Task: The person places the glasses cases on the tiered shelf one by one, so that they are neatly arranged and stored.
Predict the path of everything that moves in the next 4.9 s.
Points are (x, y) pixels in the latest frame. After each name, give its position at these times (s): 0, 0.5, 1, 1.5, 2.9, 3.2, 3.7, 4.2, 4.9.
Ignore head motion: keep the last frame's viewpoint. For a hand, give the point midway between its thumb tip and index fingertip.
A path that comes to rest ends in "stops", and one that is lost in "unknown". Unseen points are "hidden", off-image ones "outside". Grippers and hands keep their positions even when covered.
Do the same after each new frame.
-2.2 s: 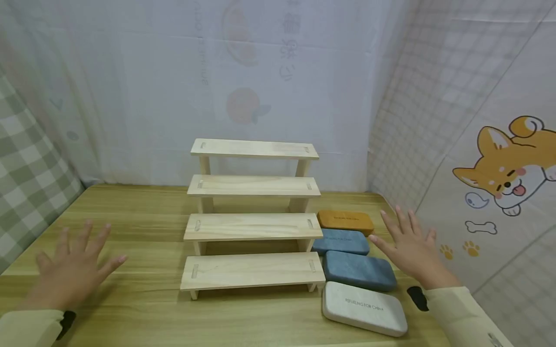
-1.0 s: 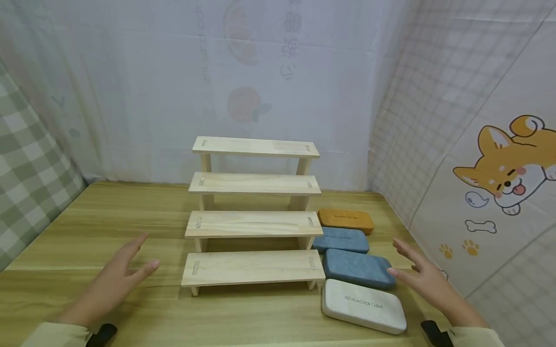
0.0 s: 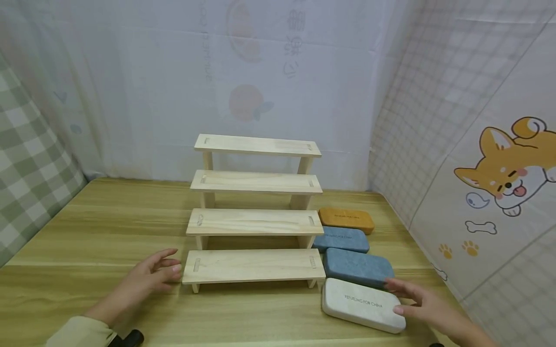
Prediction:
white glasses case: (363, 306) (363, 306) (362, 305) (363, 304) (367, 253) (357, 227) (334, 194) (318, 167) (296, 147)
left hand: (181, 260) (193, 260) (196, 261) (196, 262) stops
right hand: (397, 295) (389, 307) (392, 312) (393, 308) (397, 257) (386, 232) (363, 198) (345, 172) (324, 151)

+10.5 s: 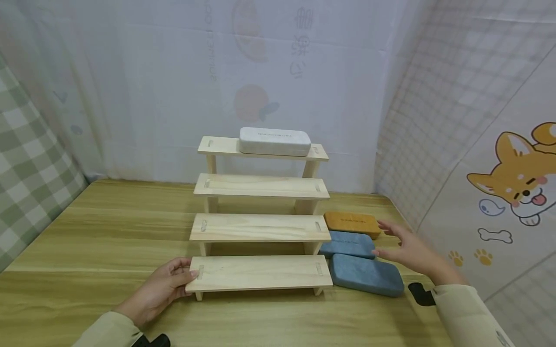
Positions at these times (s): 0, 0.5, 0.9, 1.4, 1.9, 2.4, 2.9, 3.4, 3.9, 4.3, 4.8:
plain blue glasses case: (367, 276) (367, 276) (367, 276) (367, 276) (367, 274) (367, 274) (372, 275) (380, 259) (385, 233) (369, 216) (350, 200)
right hand: (382, 236) (390, 261) (394, 273) (395, 278) (395, 282) (397, 279) (405, 277) (413, 264) (416, 239) (402, 220) (381, 203)

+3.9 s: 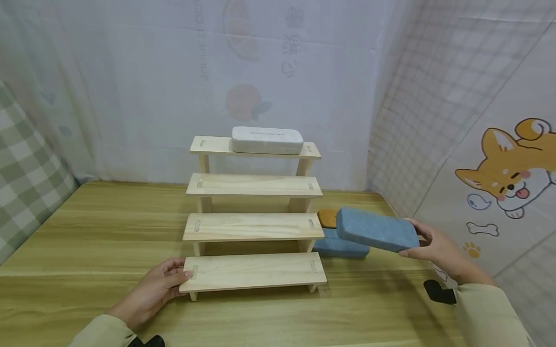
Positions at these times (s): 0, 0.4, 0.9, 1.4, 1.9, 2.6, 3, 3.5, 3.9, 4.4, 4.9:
plain blue glasses case: (377, 229) (361, 213) (342, 197) (318, 186) (296, 181) (276, 177) (270, 177) stops
right hand: (408, 235) (393, 216) (373, 200) (348, 188) (325, 185) (306, 177) (300, 175) (299, 176) (299, 177) (299, 176) (317, 176)

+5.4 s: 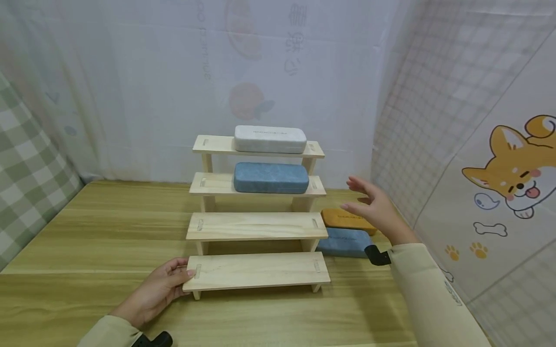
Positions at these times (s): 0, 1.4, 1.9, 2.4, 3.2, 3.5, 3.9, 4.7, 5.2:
blue glasses case with lettering: (345, 243) (345, 243) (345, 243) (345, 243) (345, 240) (345, 241) (347, 240) (363, 231) (372, 225)
right hand: (351, 190) (375, 232) (373, 236) (371, 239) (368, 245) (368, 245) (370, 243) (394, 235) (402, 230)

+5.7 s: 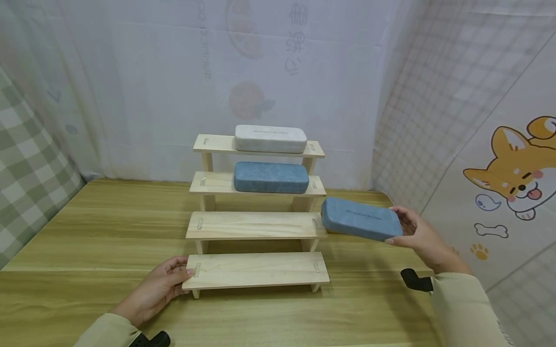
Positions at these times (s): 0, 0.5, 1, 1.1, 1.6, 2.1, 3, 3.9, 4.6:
blue glasses case with lettering: (361, 219) (341, 217) (319, 218) (314, 219) (296, 218) (283, 218) (273, 219) stops
right hand: (395, 225) (373, 222) (350, 222) (346, 221) (328, 219) (315, 219) (304, 219) (303, 220) (311, 217)

